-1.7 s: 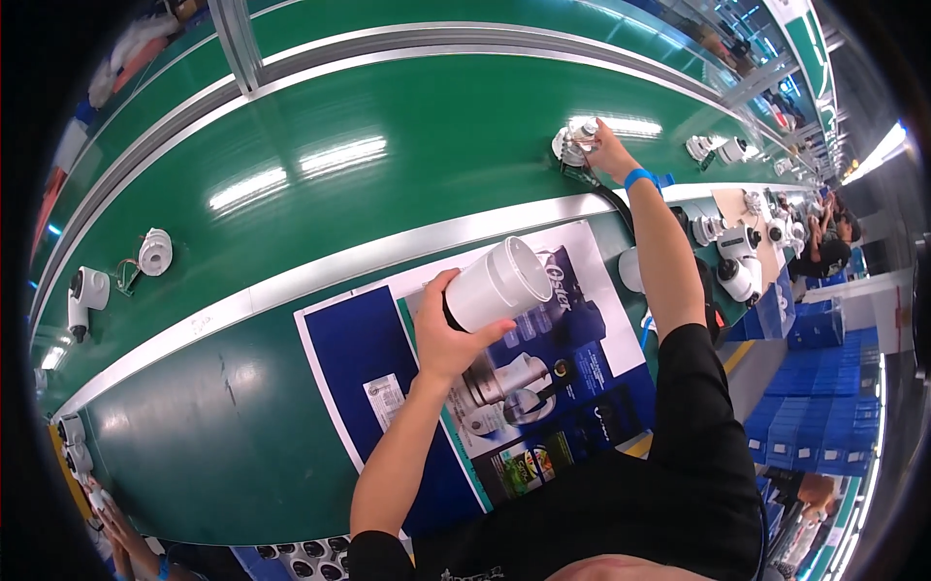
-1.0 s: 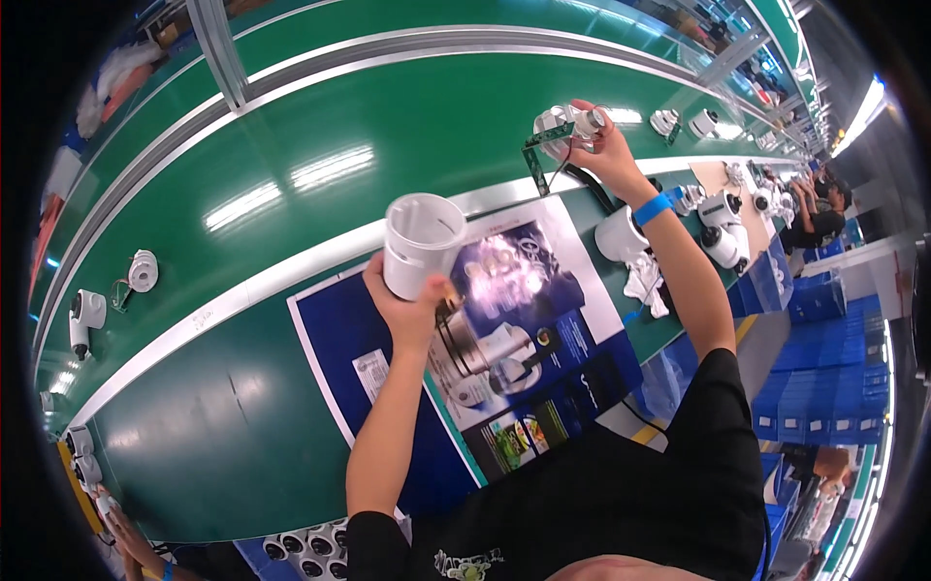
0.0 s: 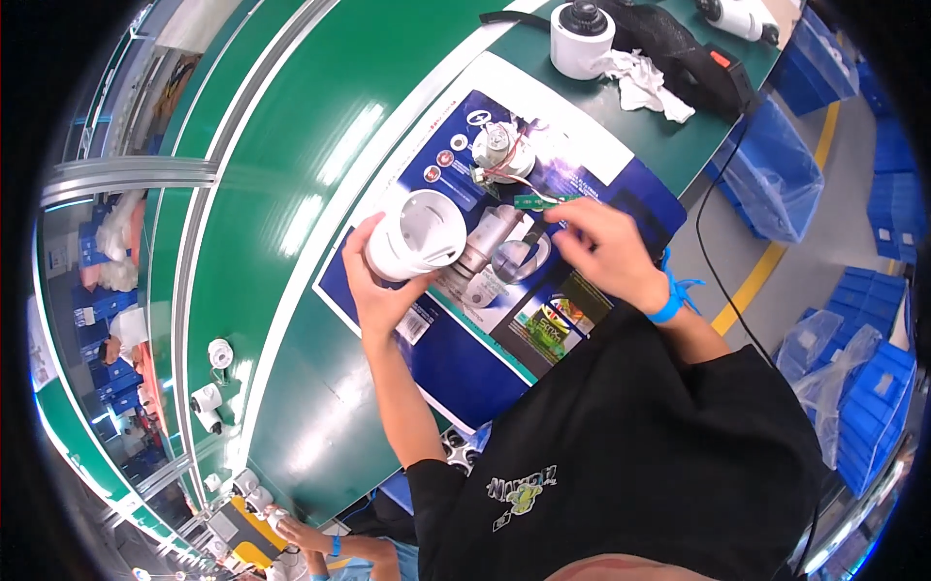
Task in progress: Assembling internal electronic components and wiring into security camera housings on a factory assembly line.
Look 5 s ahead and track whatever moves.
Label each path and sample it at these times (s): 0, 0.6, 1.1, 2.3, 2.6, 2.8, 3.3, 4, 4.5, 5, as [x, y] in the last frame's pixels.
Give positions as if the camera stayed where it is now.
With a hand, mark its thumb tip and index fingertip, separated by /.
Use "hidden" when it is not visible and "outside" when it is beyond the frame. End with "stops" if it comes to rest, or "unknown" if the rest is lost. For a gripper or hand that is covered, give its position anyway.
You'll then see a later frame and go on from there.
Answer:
white cylindrical camera housing: [415, 237] [416, 250] [425, 250] [463, 254] [465, 249] [463, 247] [463, 250] [479, 248] [472, 256] [439, 264]
white motor assembly with wired circuit boards: [502, 153] [499, 150] [501, 153] [516, 177] [516, 177] [518, 177] [513, 178] [523, 183] [497, 185] [486, 190]
left hand: [433, 274]/[365, 224] [440, 282]/[378, 240] [447, 282]/[386, 240] [472, 292]/[433, 234] [475, 286]/[440, 223] [475, 285]/[437, 221] [477, 288]/[435, 225] [490, 287]/[447, 222] [483, 293]/[439, 234] [458, 295]/[409, 252]
right hand: [561, 234]/[551, 208] [489, 217]/[494, 206] [591, 190]/[597, 154] [568, 254]/[549, 247] [566, 259]/[548, 253] [562, 263]/[544, 257] [556, 273]/[539, 262] [535, 270]/[526, 263] [518, 259]/[519, 245] [521, 260]/[517, 245]

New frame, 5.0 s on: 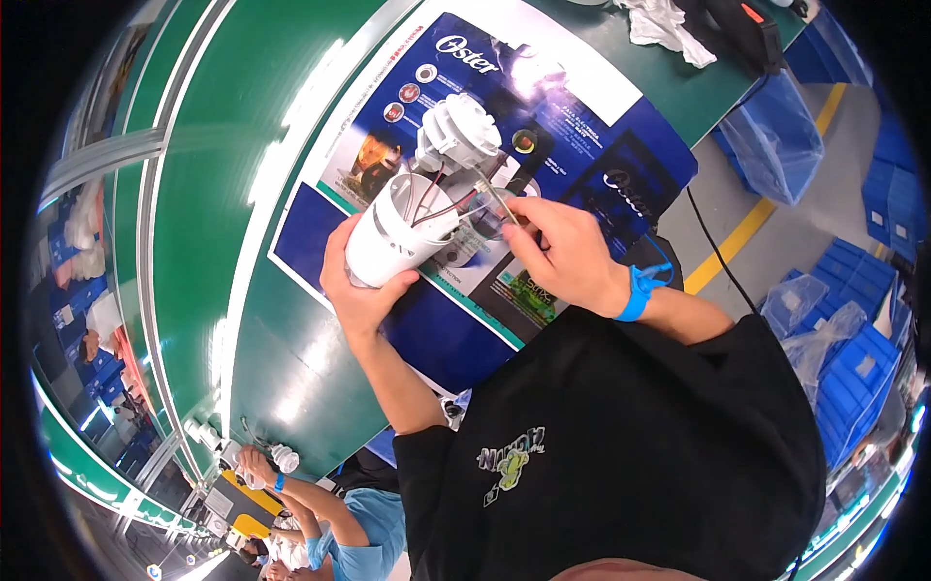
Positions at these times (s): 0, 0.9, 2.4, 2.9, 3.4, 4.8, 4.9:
white cylindrical camera housing: [399, 231] [375, 223] hidden [377, 243] [374, 244] [385, 242] [386, 238]
white motor assembly with wired circuit boards: [458, 134] [476, 226] [474, 234] [476, 238] [476, 239] [497, 236] [496, 235]
left hand: [424, 271]/[359, 217] [389, 264]/[321, 219] unknown
right hand: [508, 226]/[502, 205] [469, 168]/[465, 158] [471, 170]/[462, 164] [475, 173]/[469, 166] [481, 174]/[477, 170] [412, 211]/[402, 196] [411, 207]/[402, 196]

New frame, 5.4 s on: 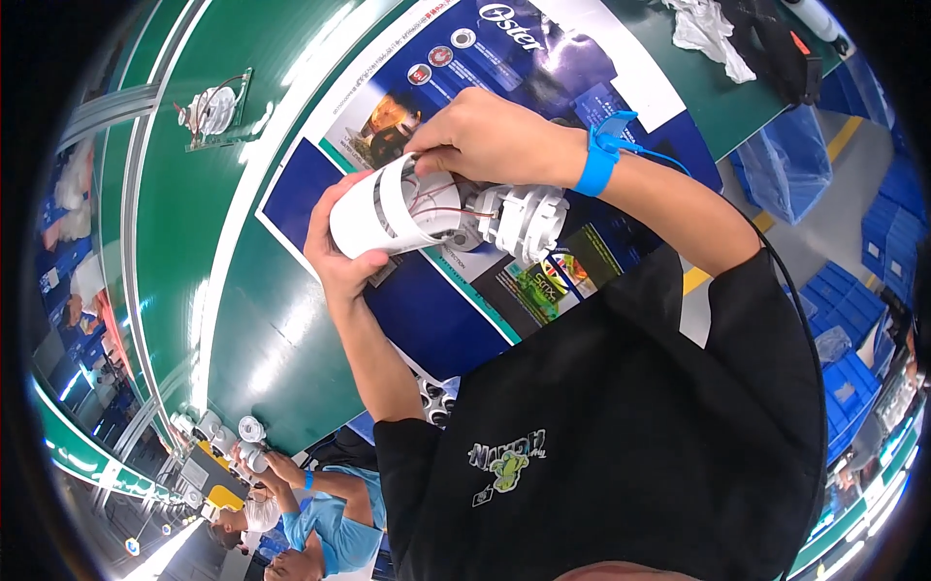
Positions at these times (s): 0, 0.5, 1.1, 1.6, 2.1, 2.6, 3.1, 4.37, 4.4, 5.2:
white cylindrical camera housing: [393, 208] [389, 217] [375, 217] [391, 211] [390, 212] [407, 199] [390, 213] [391, 276] [391, 276] [403, 304]
white motor assembly with wired circuit boards: [522, 221] [514, 237] [490, 242] [512, 240] [512, 242] [524, 224] [503, 237] [458, 254] [458, 254] [471, 316]
left hand: [392, 260]/[346, 180] [392, 267]/[342, 185] [390, 260]/[328, 185] [404, 266]/[343, 178] [407, 260]/[338, 180] [404, 253]/[353, 168] [401, 275]/[334, 191] [420, 315]/[363, 251] [419, 315]/[362, 252] [416, 348]/[386, 263]
right hand: [423, 175]/[413, 155] [452, 242]/[380, 162] [421, 230]/[353, 161] [441, 236]/[371, 165] [433, 220]/[346, 146] [444, 164]/[415, 152] [512, 264]/[500, 146] [479, 298]/[425, 204] [482, 298]/[425, 207] [515, 311]/[447, 366]

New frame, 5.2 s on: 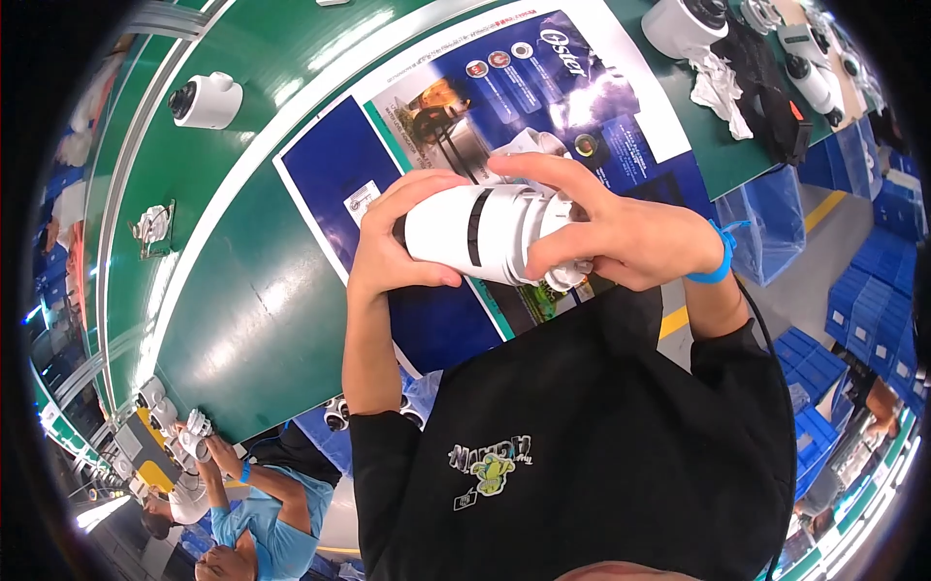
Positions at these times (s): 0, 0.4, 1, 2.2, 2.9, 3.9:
white cylindrical camera housing: [463, 229] [439, 227] [540, 152] [593, 115] [599, 100] [605, 103]
white motor assembly with wired circuit boards: [553, 240] [515, 213] [505, 145] [567, 133] [591, 124] hidden
left hand: [462, 283]/[457, 185] [423, 283]/[427, 168] [568, 198]/[528, 64] [594, 148]/[576, 53] [643, 169]/[607, 21] [635, 114]/[592, 25]
right hand: [581, 254]/[532, 275] [543, 274]/[445, 179] [494, 198]/[527, 48] [539, 175]/[621, 95] [542, 150]/[641, 66] [650, 72]/[573, 43]

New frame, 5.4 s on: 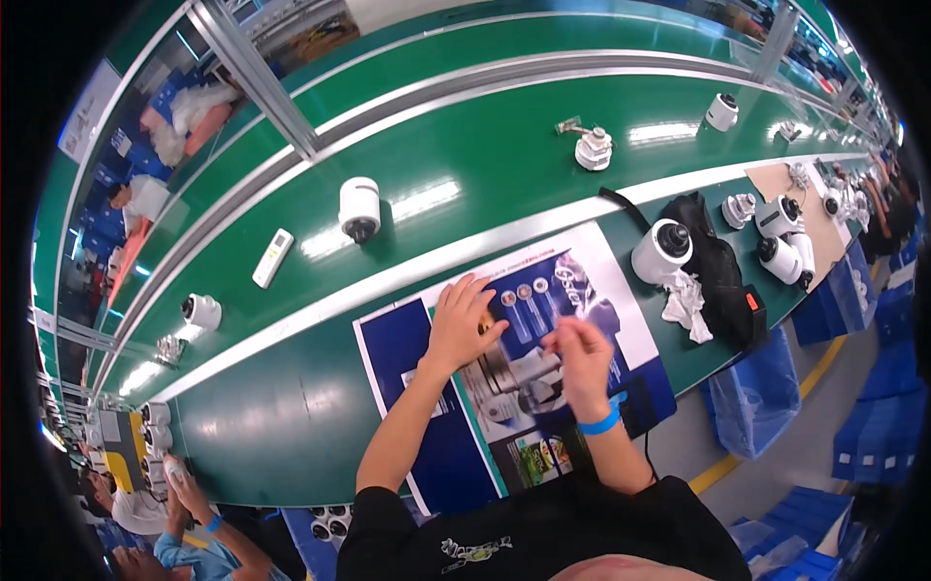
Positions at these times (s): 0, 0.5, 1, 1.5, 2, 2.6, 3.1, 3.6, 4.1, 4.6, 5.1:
white cylindrical camera housing: [662, 251] [662, 251] [663, 242] [486, 323] [495, 328] [471, 321] [439, 303] [430, 340] [436, 340] [436, 338] [467, 352]
white motor assembly with wired circuit boards: [592, 148] [592, 148] [592, 148] [592, 148] [465, 207] [451, 270] [542, 345] [521, 350] [548, 346] [545, 347] [527, 343]
left hand: [501, 323]/[492, 293] [510, 313]/[506, 284] [505, 324]/[500, 296] [429, 326]/[464, 310] [429, 340]/[441, 314] [400, 334]/[420, 316] [413, 319]/[405, 289] [435, 367]/[394, 323] [428, 374]/[391, 329] [433, 373]/[395, 329] [459, 373]/[432, 339]
right hand: [559, 329]/[552, 320] [580, 280]/[577, 282] [644, 248]/[691, 222] [470, 392]/[445, 382] [459, 221]/[505, 188] [450, 289]/[463, 255] [541, 369]/[557, 320] [509, 320]/[501, 304] [490, 279]/[504, 276] [494, 301]/[492, 295] [530, 317]/[543, 318]

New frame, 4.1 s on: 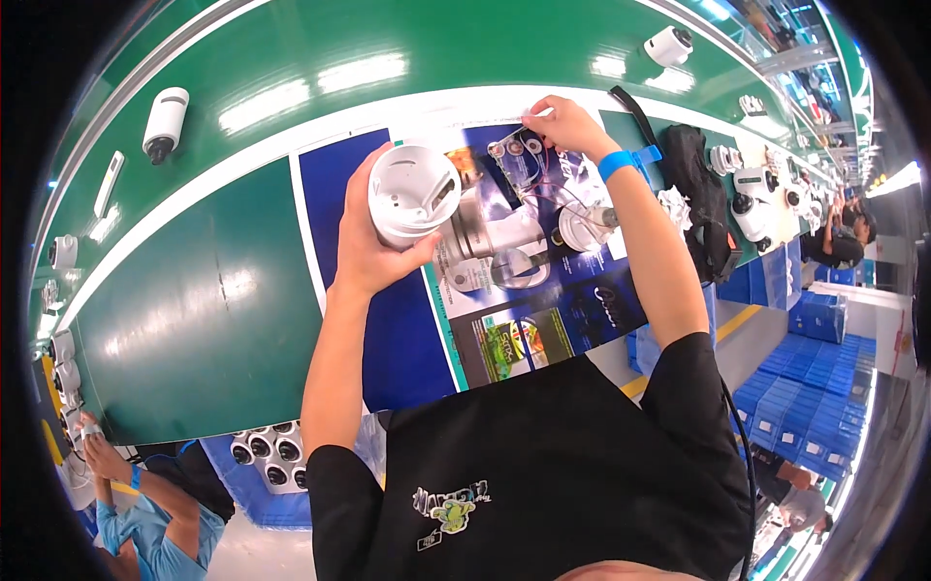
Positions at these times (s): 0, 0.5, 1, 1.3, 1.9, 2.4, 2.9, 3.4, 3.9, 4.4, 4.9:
white cylindrical camera housing: [413, 195] [423, 192] [489, 209] [522, 201] [574, 220] [589, 223] stops
white motor assembly with wired circuit boards: [583, 224] [592, 223] [626, 209] [660, 195] [689, 205] [679, 212] [671, 211] [671, 212] [673, 212] [682, 214] [668, 214]
left hand: [437, 236]/[386, 151] [448, 235]/[396, 151] [484, 240]/[491, 167] [515, 237]/[535, 156] [568, 247]/[599, 179] [587, 225]/[607, 188] [585, 231]/[601, 189] [593, 231]/[609, 189] [585, 218]/[608, 186] [577, 222]/[608, 194] [579, 224]/[608, 198]
right hand: [522, 120]/[533, 123] [528, 148]/[525, 140] [646, 174]/[654, 182] [665, 201]/[670, 211] [685, 233]/[687, 234] [663, 240]/[664, 242] [653, 252]/[662, 254] [645, 255]/[660, 265] [645, 251]/[662, 262] [651, 258]/[674, 261] [634, 268]/[629, 247]

